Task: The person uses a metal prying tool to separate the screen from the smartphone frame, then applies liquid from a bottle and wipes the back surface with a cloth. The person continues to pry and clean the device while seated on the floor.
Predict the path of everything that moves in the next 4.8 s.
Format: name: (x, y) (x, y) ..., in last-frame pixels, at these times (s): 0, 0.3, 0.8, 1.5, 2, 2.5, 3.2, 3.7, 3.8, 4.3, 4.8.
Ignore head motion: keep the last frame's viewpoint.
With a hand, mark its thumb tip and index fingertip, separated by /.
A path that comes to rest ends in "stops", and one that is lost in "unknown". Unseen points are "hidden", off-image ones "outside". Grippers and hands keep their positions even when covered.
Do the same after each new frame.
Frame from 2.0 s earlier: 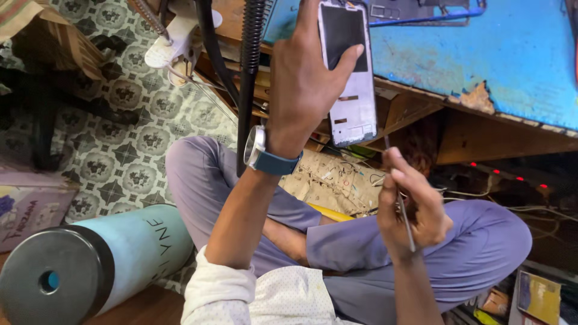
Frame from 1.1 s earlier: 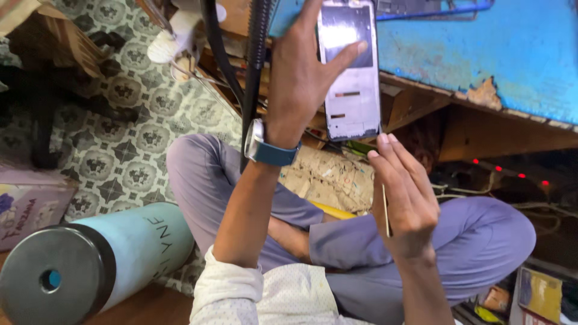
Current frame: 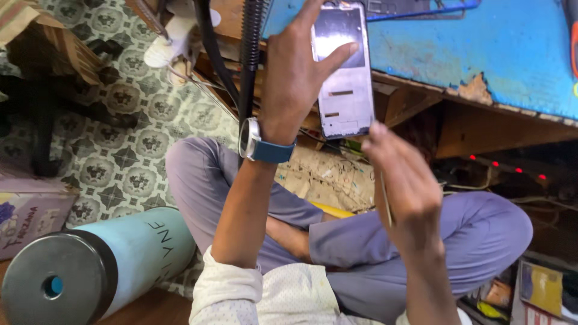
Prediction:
smartphone frame with black patch: (343, 70) (342, 66) (339, 64) (342, 59) (380, 106) (396, 103) (392, 106) (407, 88) (411, 85) (406, 80) (398, 82)
metal prying tool: (382, 179) (382, 165) (374, 163) (427, 169) (457, 134) (440, 129) (435, 120) (455, 104) (435, 113) (433, 104) (423, 108)
left hand: (353, 46)/(325, 1) (350, 45)/outside (352, 40)/outside (330, 41)/outside (355, 121)/(360, 99) (379, 121)/(366, 83) (377, 126)/(359, 96) (389, 107)/(373, 74) (394, 100)/(377, 65) (388, 97)/(373, 66) (381, 100)/(368, 68)
right hand: (379, 150)/(373, 138) (378, 150)/(374, 139) (372, 138)/(367, 126) (409, 130)/(412, 123) (446, 120)/(459, 106) (433, 121)/(442, 106) (432, 112)/(435, 97) (450, 99)/(455, 82) (432, 108)/(436, 89) (428, 99)/(430, 85) (418, 103)/(419, 89)

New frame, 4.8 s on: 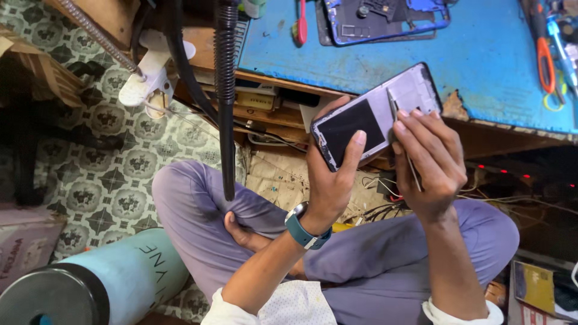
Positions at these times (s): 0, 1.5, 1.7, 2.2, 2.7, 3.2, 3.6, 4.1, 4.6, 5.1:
smartphone frame with black patch: (376, 117) (381, 118) (382, 118) (381, 119) (397, 135) (393, 118) (386, 109) (375, 132) (373, 135) (366, 138)
metal prying tool: (404, 140) (407, 139) (410, 142) (427, 135) (432, 133) (533, 134) (435, 143) (405, 141) (397, 147) (422, 138)
left hand: (361, 135)/(345, 104) (368, 137)/(350, 106) (367, 138)/(349, 106) (368, 138)/(350, 106) (360, 155)/(363, 123) (370, 134)/(373, 112) (329, 122)/(370, 92) (353, 147)/(353, 107) (350, 151)/(350, 114) (347, 156)/(348, 117)
right hand: (398, 135)/(397, 123) (405, 137)/(402, 123) (408, 137)/(405, 121) (426, 121)/(424, 109) (440, 129)/(442, 114) (538, 130)/(547, 109) (431, 135)/(435, 124) (404, 143)/(398, 128) (403, 148)/(392, 130) (425, 136)/(417, 117)

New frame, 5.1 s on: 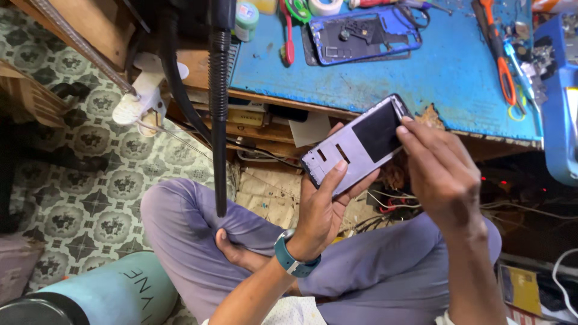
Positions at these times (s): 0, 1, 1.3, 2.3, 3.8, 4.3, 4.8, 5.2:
smartphone frame with black patch: (358, 147) (359, 145) (359, 141) (347, 162) (338, 162) stops
metal prying tool: (408, 144) (378, 156) (344, 182) (382, 191) (370, 192) (371, 184) (367, 206) (371, 203)
left hand: (341, 164)/(339, 129) (338, 165)/(338, 130) (334, 162)/(340, 139) (337, 118)/(339, 100) (330, 116)/(333, 97) (330, 118)/(332, 99) stops
right hand: (411, 143)/(403, 126) (376, 157)/(366, 142) (357, 177)/(344, 159) (380, 187)/(378, 166) (367, 177)/(365, 158) (365, 166)/(364, 148) (365, 185)/(363, 167) (369, 184)/(367, 168)

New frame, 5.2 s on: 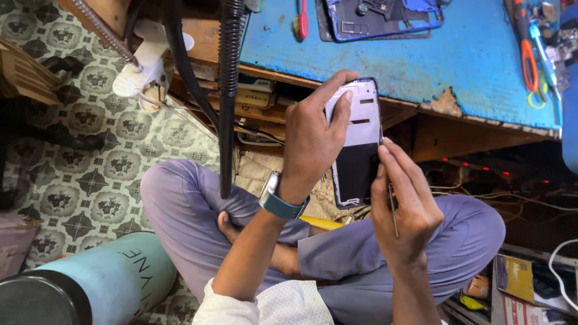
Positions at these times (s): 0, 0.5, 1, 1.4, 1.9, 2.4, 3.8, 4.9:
metal prying tool: (389, 183) (382, 168) (403, 162) (392, 170) (386, 164) (378, 175) (381, 149) (452, 174)
left hand: (348, 95)/(351, 77) (348, 89)/(352, 71) (350, 97)/(353, 76) (346, 94)/(351, 73) (349, 99)/(351, 76) (344, 98)/(349, 78) (347, 97)/(332, 67) (344, 102)/(329, 89)
right hand: (387, 164)/(387, 147) (377, 155)/(378, 133) (395, 147)/(393, 129) (388, 154)/(388, 139) (381, 147)/(382, 127) (372, 151)/(373, 128) (376, 132)/(378, 114) (429, 129)/(423, 113)

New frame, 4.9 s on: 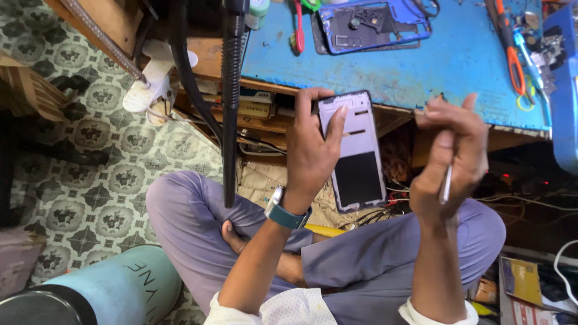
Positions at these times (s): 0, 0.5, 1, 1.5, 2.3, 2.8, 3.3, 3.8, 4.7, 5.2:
smartphone frame with black patch: (352, 151) (371, 185) (393, 184) (380, 187) (396, 139) (401, 160) (399, 121) (402, 131) (402, 137) (396, 128)
metal prying tool: (448, 172) (442, 174) (470, 161) (486, 166) (520, 176) (539, 76) (510, 60) stops
orange toothbrush: (508, 41) (508, 41) (508, 41) (508, 41) (508, 41) (508, 41) outside (390, 170) (406, 164) (382, 209)
left hand: (342, 108)/(328, 95) (369, 145)/(356, 124) (388, 140)/(377, 124) (394, 161)/(381, 138) (343, 162)/(313, 134) (369, 168)/(381, 139) (367, 123)/(382, 107) (381, 144)/(391, 125) (370, 148)/(386, 133) (305, 129)/(370, 108)
right hand: (424, 130)/(418, 114) (400, 136)/(400, 125) (425, 135)/(418, 119) (409, 135)/(404, 127) (458, 148)/(450, 115) (487, 102)/(526, 68) outside/(568, 29) (420, 203)/(409, 157) (429, 193)/(430, 147) (402, 242)/(391, 203)

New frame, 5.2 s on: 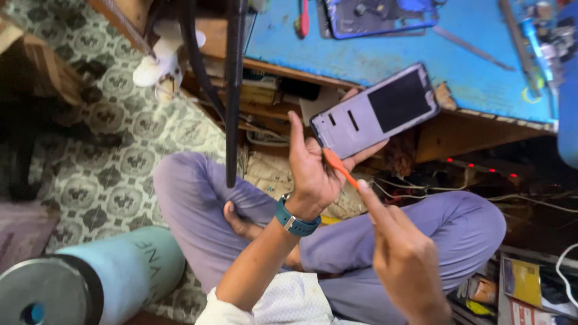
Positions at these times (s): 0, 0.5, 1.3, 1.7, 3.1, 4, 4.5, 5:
smartphone frame with black patch: (375, 112) (373, 104) (365, 109) (366, 116) (367, 120) (371, 138) (365, 135) (363, 133)
orange toothbrush: (361, 190) (354, 183) (355, 180) (420, 123) (502, 124) (449, 111) (431, 89) (427, 81)
left hand: (291, 110)/(353, 93) (295, 106)/(344, 86) (311, 109)/(341, 92) (334, 125)/(338, 98) (336, 135)/(341, 115) (362, 151)/(342, 110) (354, 144)/(342, 94) (353, 143)/(341, 95)
right hand: (375, 218)/(364, 179) (375, 208)/(368, 174) (391, 192)/(382, 156) (414, 150)/(414, 106) (488, 165)/(510, 131) (444, 133)/(448, 104) (456, 112)/(429, 75) (460, 102)/(427, 69)

